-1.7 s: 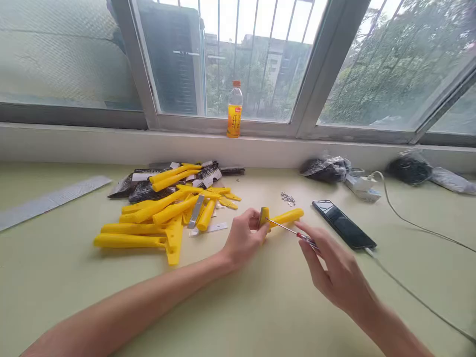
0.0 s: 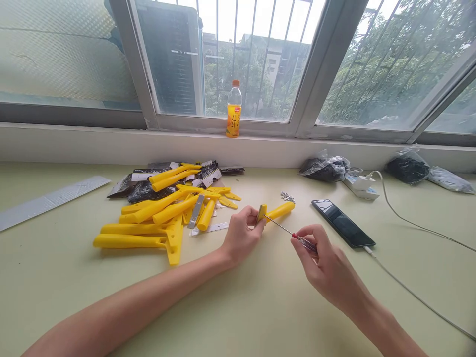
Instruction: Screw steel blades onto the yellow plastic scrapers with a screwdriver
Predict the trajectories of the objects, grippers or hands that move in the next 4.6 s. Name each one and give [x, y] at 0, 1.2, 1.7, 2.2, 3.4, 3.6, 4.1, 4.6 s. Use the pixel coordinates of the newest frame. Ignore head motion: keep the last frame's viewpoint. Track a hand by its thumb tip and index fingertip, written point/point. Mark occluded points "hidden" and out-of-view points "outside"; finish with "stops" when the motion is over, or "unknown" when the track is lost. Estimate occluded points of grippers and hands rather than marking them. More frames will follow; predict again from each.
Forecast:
yellow plastic scraper with steel blade: [274, 213] [273, 213] [260, 203] [262, 205] [263, 203] [263, 201] [266, 203] [262, 200]
small red-handled screwdriver: [294, 235] [286, 231] [276, 216] [272, 218] [276, 218] [276, 215] [278, 219] [281, 217]
left hand: [270, 220]/[263, 223] [266, 216]/[261, 217] [262, 210]/[252, 211] [262, 209]/[251, 209] [257, 207]/[252, 207] stops
right hand: [295, 241]/[301, 243] [287, 236]/[293, 241] [275, 214]/[285, 232] [271, 223]/[276, 229] [277, 218]/[279, 228] [279, 218]/[276, 220] [279, 222]/[279, 234] [282, 213]/[283, 227]

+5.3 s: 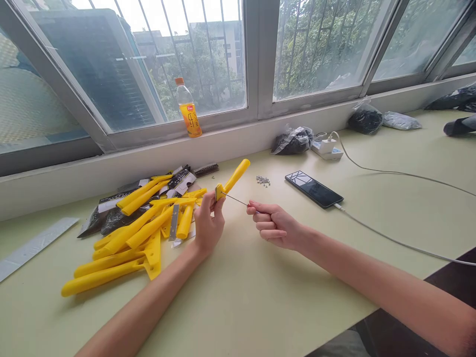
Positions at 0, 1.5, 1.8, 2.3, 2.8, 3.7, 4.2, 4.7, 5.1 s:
yellow plastic scraper with steel blade: [231, 182] [235, 187] [235, 184] [235, 182] [256, 195] [254, 199] [251, 204] [272, 218] [293, 243]
small red-handled screwdriver: [248, 205] [244, 207] [245, 207] [242, 211] [274, 184] [274, 179] [260, 197] [274, 200] [290, 220]
left hand: [223, 200]/[222, 198] [229, 202]/[224, 202] [228, 202]/[224, 201] [225, 200]/[219, 204] [243, 220]/[248, 227] [240, 206]/[229, 208] [240, 204]/[228, 206] [252, 231]/[254, 232] [271, 264]/[266, 255]
right hand: [251, 201]/[255, 210] [244, 204]/[250, 214] [247, 204]/[250, 213] [243, 207]/[247, 219] [271, 187]/[271, 192] [276, 184]/[269, 187] [262, 202]/[254, 201] [279, 207]/[266, 213] [296, 244]/[288, 235]

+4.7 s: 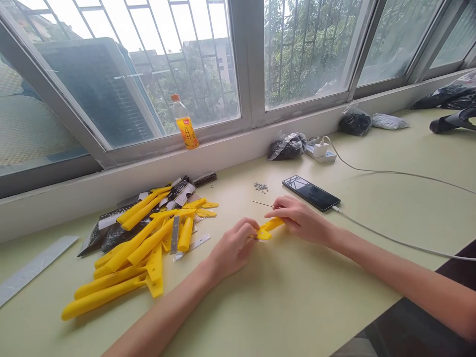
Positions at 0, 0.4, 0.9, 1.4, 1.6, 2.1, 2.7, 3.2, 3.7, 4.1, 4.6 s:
yellow plastic scraper with steel blade: [271, 225] [294, 249] [305, 246] [304, 245] stops
small red-handled screwdriver: [273, 206] [289, 226] [304, 229] stops
left hand: [252, 239]/[255, 240] [274, 272]/[268, 262] [263, 201]/[262, 195] [267, 190]/[271, 186] [265, 191]/[271, 193] [263, 190]/[267, 192] [260, 187]/[261, 188] [259, 189]/[261, 192] [264, 189]/[261, 184] [264, 190]/[264, 192] [263, 189]/[262, 193]
right hand: [278, 213]/[265, 219] [297, 249]/[289, 241] [307, 259]/[305, 245] [307, 255]/[300, 240] [307, 254]/[300, 239] stops

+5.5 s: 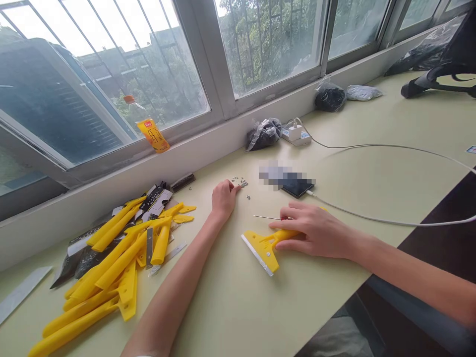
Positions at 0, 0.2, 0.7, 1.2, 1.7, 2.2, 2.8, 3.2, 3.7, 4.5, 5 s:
yellow plastic scraper with steel blade: [277, 237] [276, 237] [277, 237] [276, 236] [276, 237] [276, 236] [277, 238] [276, 239] [274, 237] [270, 233] [266, 228]
small red-handled screwdriver: [277, 218] [275, 218] [275, 218] [278, 219] [276, 218] [277, 218] [277, 219] [278, 219] [275, 213] [260, 193] hidden
tiny steel nut: hidden hidden [233, 185] [230, 189] [231, 192] [250, 233] [254, 237] hidden hidden hidden hidden
left hand: [239, 186]/[235, 190] [237, 186]/[236, 191] [234, 185]/[237, 186] [233, 190]/[234, 186] [232, 191]/[235, 194] [251, 233]/[252, 238] [255, 238]/[258, 241] [255, 261]/[259, 244] [246, 246]/[258, 245] [243, 243]/[243, 246] [240, 241]/[239, 245]
right hand: [279, 246]/[271, 232] [279, 245]/[272, 232] [279, 246]/[272, 232] [279, 246]/[272, 232] [279, 246]/[271, 231] [278, 246]/[272, 233] [277, 247]/[270, 231] [278, 247]/[269, 229] [279, 224]/[268, 223] [245, 201]/[249, 198] [246, 199]/[251, 201]

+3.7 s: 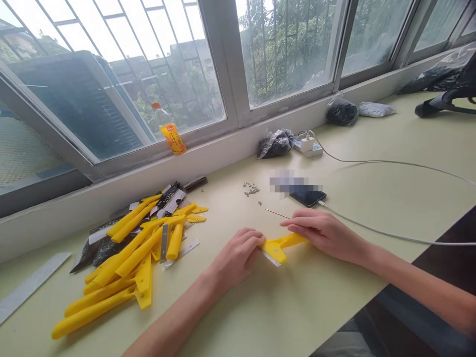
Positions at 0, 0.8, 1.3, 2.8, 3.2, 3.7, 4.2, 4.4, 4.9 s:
yellow plastic scraper with steel blade: [287, 241] [283, 237] [279, 232] [260, 211] [261, 211] [263, 210] [257, 212] [258, 211] [238, 201]
small red-handled screwdriver: [289, 218] [272, 198] hidden [248, 216] [248, 213] [247, 211] [249, 209] [249, 208] [251, 205]
left hand: [259, 248]/[270, 247] [256, 244]/[256, 248] [253, 242]/[252, 247] [250, 228]/[249, 233] [250, 229]/[248, 232] [248, 228]/[248, 232] [251, 230]/[247, 233] [250, 229]/[248, 232] [234, 214]/[232, 220]
right hand: [293, 229]/[281, 228] [258, 205]/[261, 203] [258, 203]/[262, 206] [248, 227]/[249, 232] [247, 225]/[251, 229] [244, 223]/[252, 226] [242, 218]/[255, 210] [243, 218]/[255, 212] [253, 206]/[248, 203]

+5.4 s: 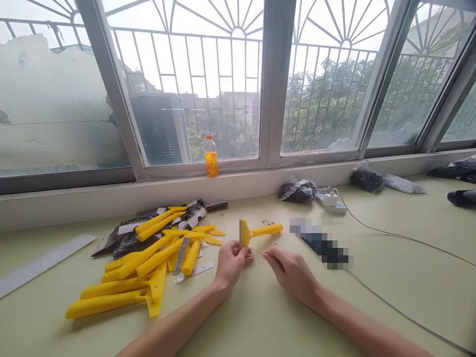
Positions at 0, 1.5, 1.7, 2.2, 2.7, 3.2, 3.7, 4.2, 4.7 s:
yellow plastic scraper with steel blade: [258, 232] [258, 233] [259, 233] [257, 231] [258, 230] [254, 226] [262, 233] [250, 223] [249, 224]
small red-handled screwdriver: [268, 257] [268, 251] [269, 255] [267, 253] [268, 253] [264, 253] [295, 253] [291, 255] [272, 248]
left hand: [250, 246]/[248, 248] [250, 245]/[246, 248] [250, 246]/[246, 248] [250, 244]/[246, 247] [249, 241]/[245, 245] [245, 238]/[242, 242] [251, 243]/[248, 246] [237, 237]/[236, 237] [237, 235]/[236, 234]
right hand: [268, 256]/[270, 265] [272, 253]/[270, 255] [269, 255]/[280, 266] [268, 253]/[276, 261] [267, 256]/[272, 262] [266, 255]/[274, 265] [261, 255]/[265, 265] [294, 249]/[290, 250] [275, 249]/[272, 253]

